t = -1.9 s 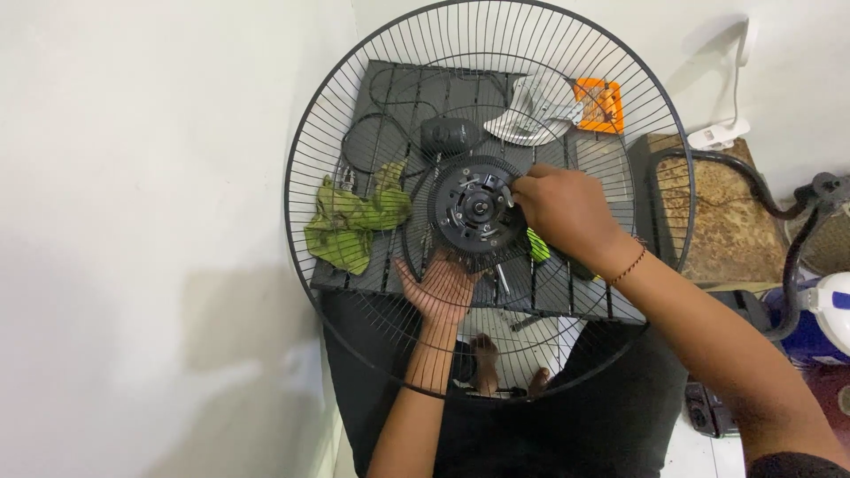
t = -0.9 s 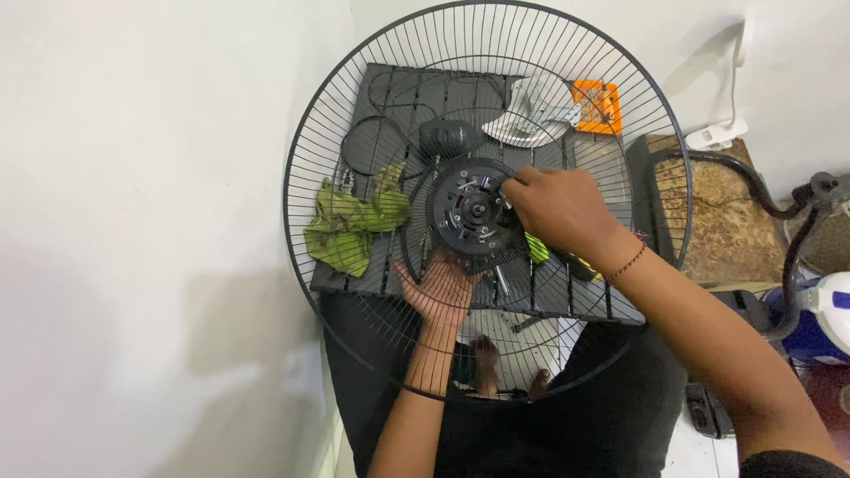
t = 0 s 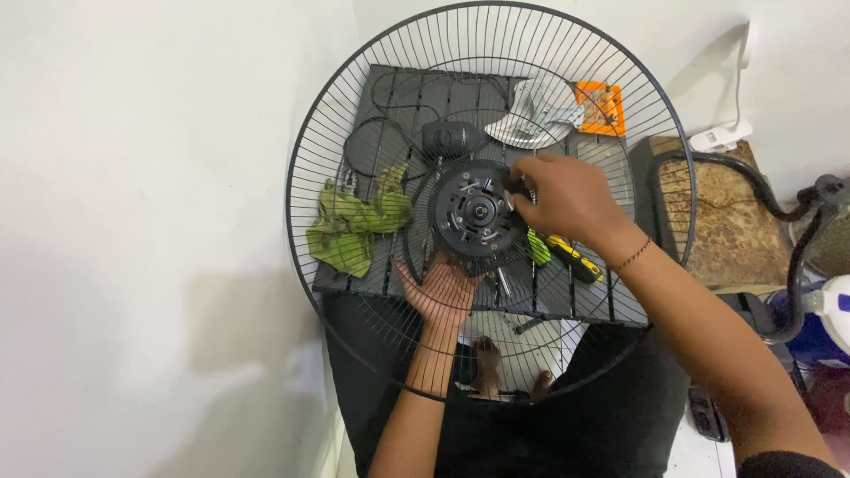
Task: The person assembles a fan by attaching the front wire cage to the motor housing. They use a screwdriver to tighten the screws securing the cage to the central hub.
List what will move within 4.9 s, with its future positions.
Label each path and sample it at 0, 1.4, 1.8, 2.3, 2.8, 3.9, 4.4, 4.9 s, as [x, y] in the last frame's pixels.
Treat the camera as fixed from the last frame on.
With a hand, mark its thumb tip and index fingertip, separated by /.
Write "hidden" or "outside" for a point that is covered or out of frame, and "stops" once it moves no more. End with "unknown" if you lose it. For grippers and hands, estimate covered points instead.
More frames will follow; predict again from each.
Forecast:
yellow and black screwdriver: [568, 254] [574, 247] [783, 269] [606, 235] [595, 234] [550, 180] [554, 176] [563, 173]
right hand: [513, 194]/[515, 179] [576, 267]/[591, 247] [760, 292]/[777, 290] [618, 250]/[637, 231] [603, 249]/[619, 229] [534, 184]/[532, 146] [541, 178]/[536, 141] [549, 174]/[549, 132]

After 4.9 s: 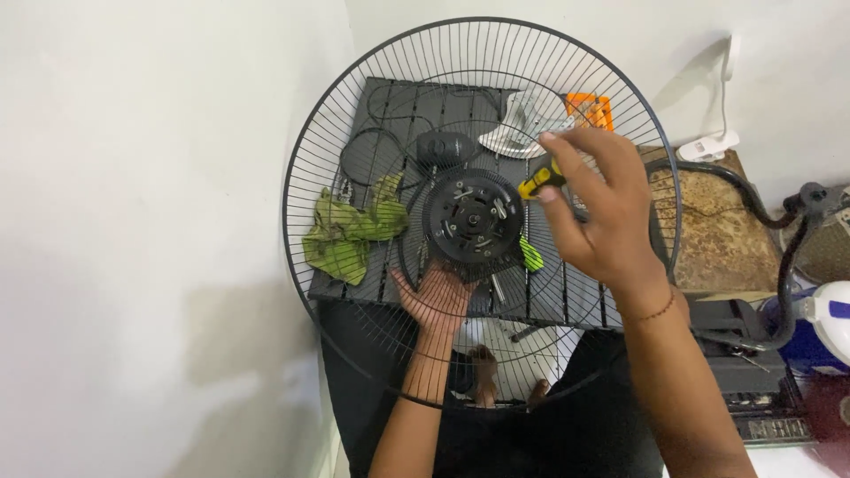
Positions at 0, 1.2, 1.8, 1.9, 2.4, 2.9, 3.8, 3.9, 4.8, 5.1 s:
yellow and black screwdriver: [542, 181] [536, 180] [539, 185] [537, 186] [539, 179] [536, 175] [547, 188] [548, 194] [693, 248] [629, 254]
left hand: [394, 262]/[433, 231] [407, 246]/[438, 223] [395, 263]/[438, 229] [401, 254]/[436, 225] [392, 266]/[430, 234] [390, 261]/[436, 227] [393, 264]/[434, 229] [399, 258]/[432, 226] [390, 267]/[443, 233] [392, 267]/[442, 230]
right hand: [536, 182]/[534, 142] [528, 187]/[523, 147] [535, 189]/[525, 151] [536, 189]/[527, 155] [531, 186]/[532, 153] [527, 185]/[525, 148] [534, 196]/[550, 167] [532, 202]/[553, 170] [721, 273]/[722, 276] [658, 271]/[664, 273]

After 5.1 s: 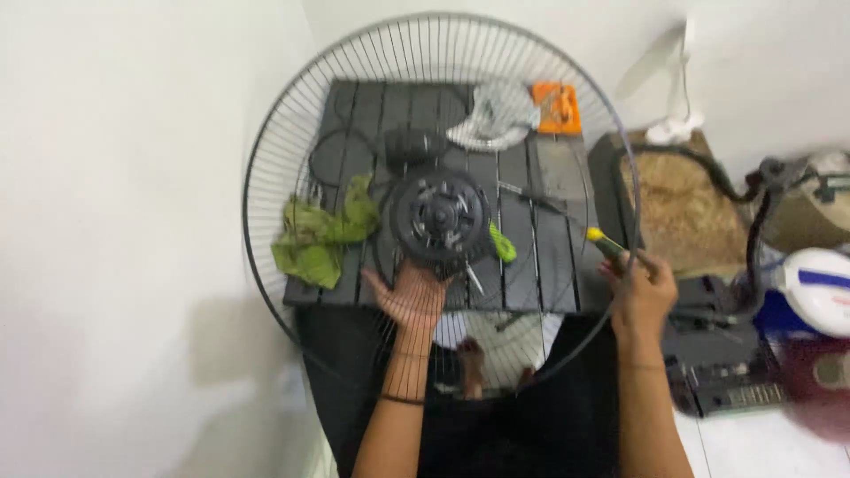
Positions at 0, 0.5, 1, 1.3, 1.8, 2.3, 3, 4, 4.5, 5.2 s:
yellow and black screwdriver: [600, 240] [530, 242] stops
small metal screw: hidden hidden hidden hidden hidden [583, 175] [678, 252] [406, 235] stops
right hand: [627, 256]/[632, 257] [533, 246]/[543, 236] [558, 166]/[570, 169] [555, 165]/[569, 170] [550, 162]/[568, 160] [580, 163]/[588, 163] [681, 246]/[685, 237] [411, 233]/[413, 233] [408, 230]/[408, 231] [407, 234]/[406, 236]

